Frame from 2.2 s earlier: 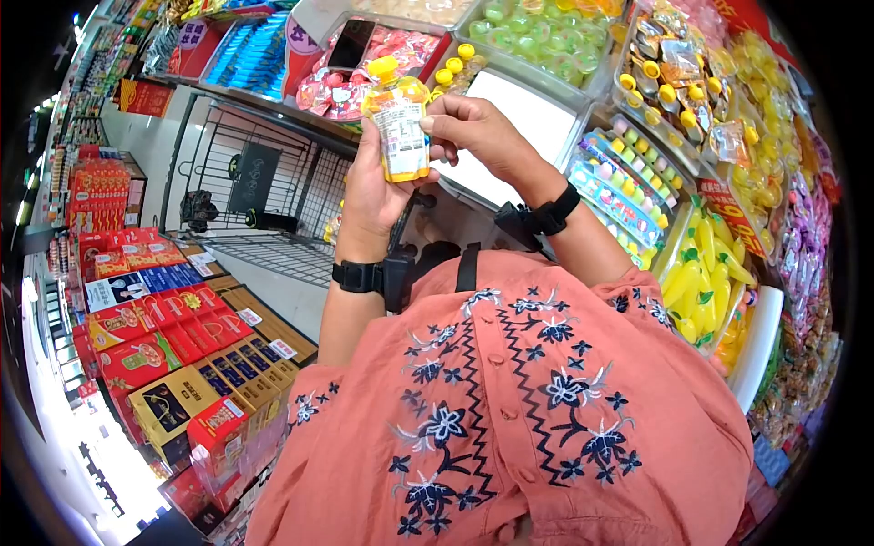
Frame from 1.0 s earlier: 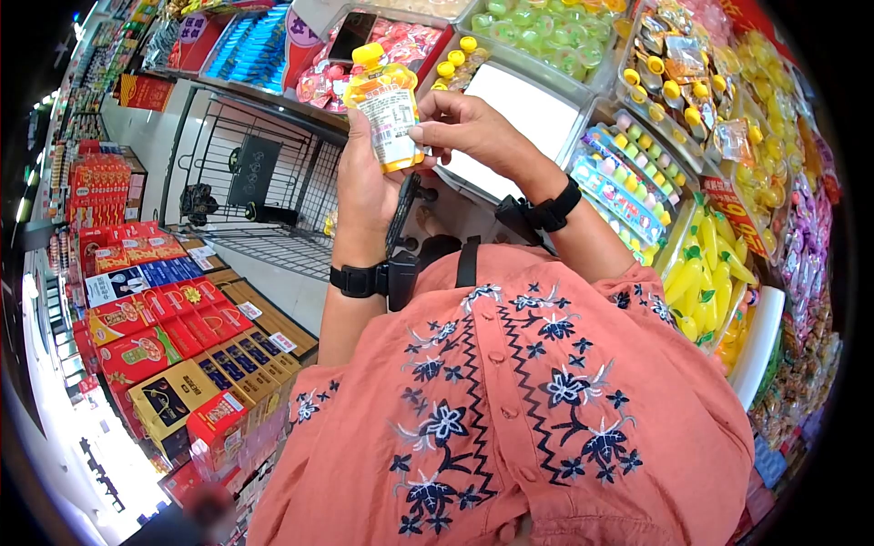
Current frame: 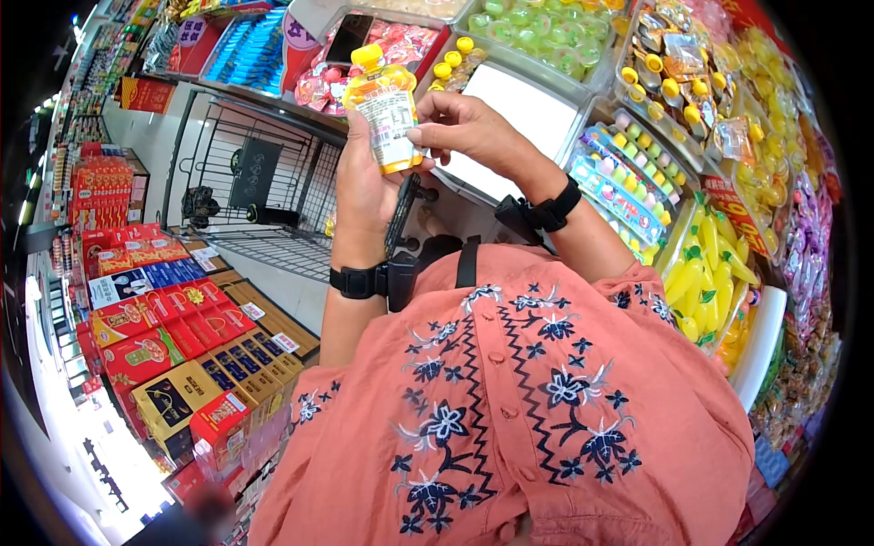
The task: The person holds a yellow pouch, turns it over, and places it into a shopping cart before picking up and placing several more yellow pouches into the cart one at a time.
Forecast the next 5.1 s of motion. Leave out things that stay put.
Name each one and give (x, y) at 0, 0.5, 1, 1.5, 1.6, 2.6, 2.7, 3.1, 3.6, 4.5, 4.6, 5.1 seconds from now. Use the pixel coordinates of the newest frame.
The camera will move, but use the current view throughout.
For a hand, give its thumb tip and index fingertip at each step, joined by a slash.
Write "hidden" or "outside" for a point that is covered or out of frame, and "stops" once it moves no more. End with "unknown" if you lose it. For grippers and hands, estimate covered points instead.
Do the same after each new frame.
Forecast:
yellow spouted jelly pouch: (386, 115) (386, 120) (384, 123) (383, 125) (383, 125) (395, 131) (395, 131) (394, 138) (384, 137) (384, 147) (387, 146) (418, 168)
right hand: (413, 134)/(419, 132) (412, 140)/(421, 138) (410, 144)/(417, 141) (410, 145)/(417, 143) (409, 144)/(418, 143) (422, 153)/(429, 150) (423, 154)/(428, 152) (418, 159)/(425, 161) (412, 168)/(425, 170) (422, 149)/(416, 153) (425, 151)/(417, 155) (435, 170)/(423, 175)

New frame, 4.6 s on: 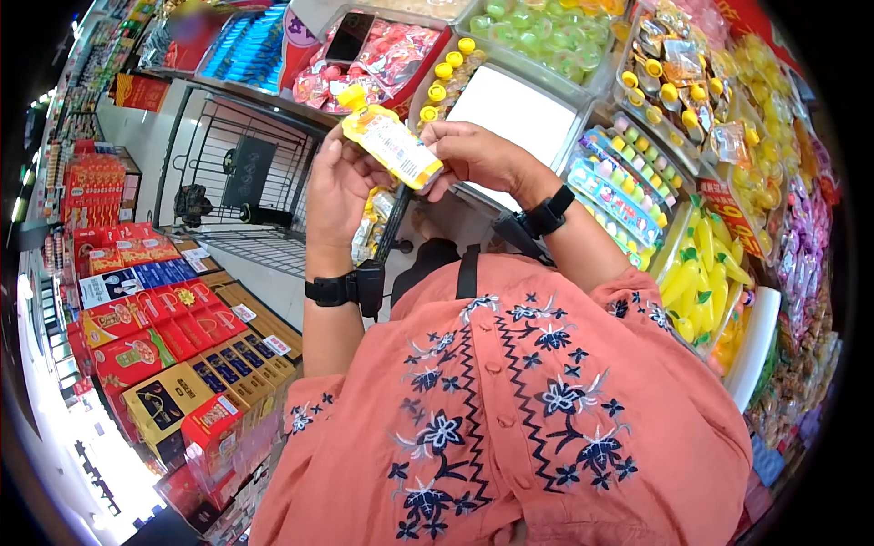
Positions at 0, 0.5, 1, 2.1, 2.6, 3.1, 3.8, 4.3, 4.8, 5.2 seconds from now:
yellow spouted jelly pouch: (391, 143) (420, 167) (418, 160) (432, 128) stops
left hand: (336, 139)/(358, 115) (373, 144)/(386, 129) (382, 142)/(375, 131) (439, 123)/(429, 108) (437, 124)/(433, 110) (430, 120)/(427, 104) (430, 114)/(429, 103) (435, 126)/(424, 103) (430, 118)/(422, 107) (426, 121)/(419, 107)
right hand: (429, 149)/(420, 154) (438, 169)/(426, 174) (442, 151)/(433, 166) (440, 135)/(431, 134) (437, 138)/(428, 136) (438, 142)/(431, 140) (437, 144)/(431, 144) (447, 132)/(442, 130) (449, 107)/(438, 101) (449, 120)/(442, 117)

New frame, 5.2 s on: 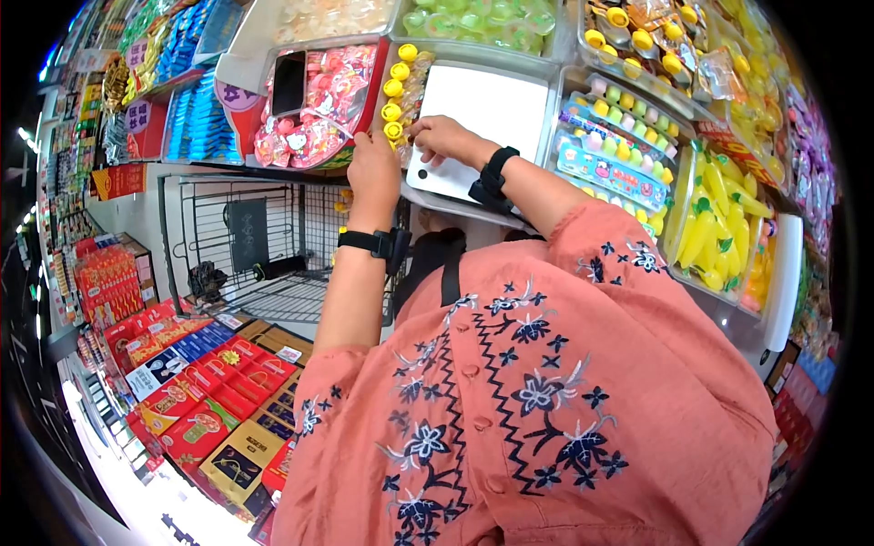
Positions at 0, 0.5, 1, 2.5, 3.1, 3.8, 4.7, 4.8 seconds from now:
left hand: (392, 153)/(380, 141) (398, 155)/(384, 145) (399, 158)/(383, 148) (401, 156)/(382, 141) (399, 160)/(377, 121) (391, 167)/(374, 152) (393, 177)/(371, 160) (391, 181)/(370, 164)
right hand: (416, 142)/(408, 139) (412, 155)/(403, 149) (427, 153)/(410, 143) (430, 149)/(409, 140) (429, 152)/(415, 148) (415, 164)/(412, 163) (418, 156)/(398, 141) (415, 154)/(395, 139)

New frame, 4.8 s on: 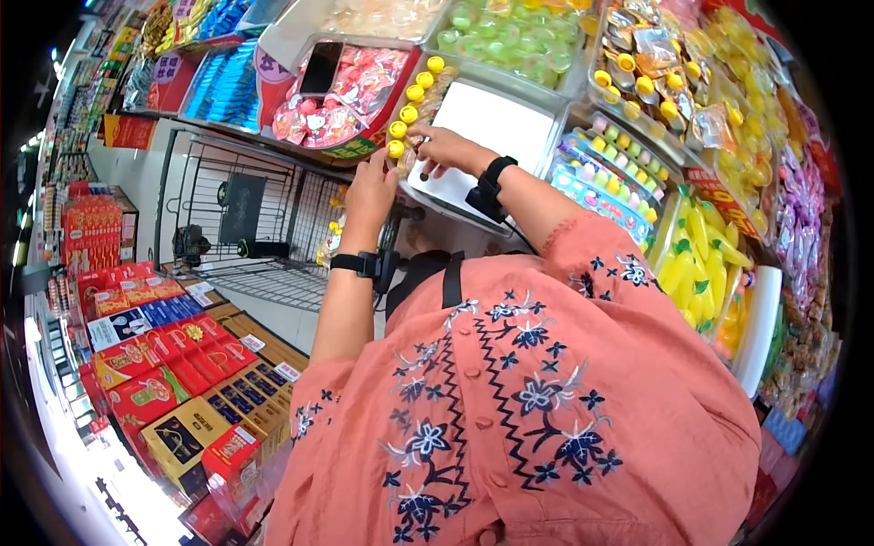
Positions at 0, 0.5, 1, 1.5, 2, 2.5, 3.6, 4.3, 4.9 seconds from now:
left hand: (397, 172)/(381, 152) (352, 223)/(336, 209) (345, 257)/(332, 247) (335, 247)/(327, 239) (332, 249)/(328, 241) (328, 249)/(323, 242) (345, 241)/(341, 237) (340, 243)/(338, 240) (339, 253)/(336, 251)
right hand: (424, 152)/(407, 137) (430, 177)/(416, 168) (426, 184)/(412, 169) (401, 154)/(392, 137) (394, 156)/(392, 142) (391, 159)/(387, 143) (397, 156)/(389, 140) (408, 141)/(401, 126) (409, 124)/(410, 110)

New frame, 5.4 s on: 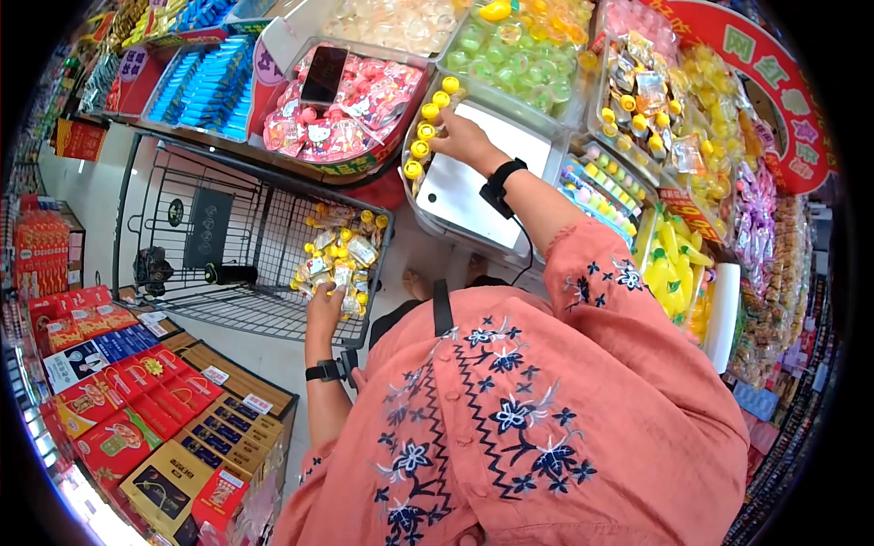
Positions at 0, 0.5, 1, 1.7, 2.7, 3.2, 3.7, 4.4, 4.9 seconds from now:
left hand: (342, 287)/(335, 285) (393, 183)/(380, 169) (435, 153)/(417, 139) (428, 153)/(413, 137) (424, 168)/(419, 157) (430, 170)/(414, 151) (427, 148)/(416, 135) (320, 203)/(310, 204) (307, 286)/(305, 290)
right hand: (431, 143)/(436, 122) (430, 134)/(431, 118) (434, 129)/(436, 120) (443, 132)/(446, 128) (426, 148)/(433, 143) (431, 148)/(437, 149) (446, 115)/(445, 107) (455, 148)/(447, 142) (406, 226)/(403, 227)

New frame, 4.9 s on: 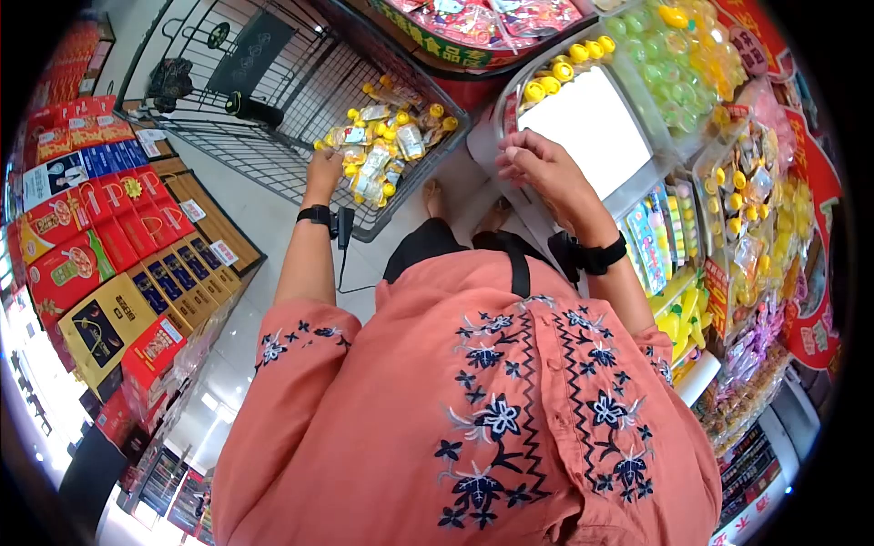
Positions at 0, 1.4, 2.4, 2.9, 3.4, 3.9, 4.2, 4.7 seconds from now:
yellow spouted jelly pouch: (328, 145) (321, 119) (601, 156) (618, 155) (605, 148) (612, 152) (610, 145) (618, 140)
left hand: (338, 153)/(332, 156) (321, 122)/(322, 124) (614, 99)/(605, 106) (622, 98)/(603, 101) (599, 106)/(593, 114) (600, 102)/(587, 108) (587, 107)/(579, 102) (603, 144)/(598, 129)
right hand: (512, 149)/(501, 148) (486, 146)/(479, 146) (620, 172)/(604, 153) (649, 179)/(631, 161) (644, 163)/(624, 147) (659, 165)/(632, 148) (664, 166)/(638, 145) (665, 162)/(643, 138)

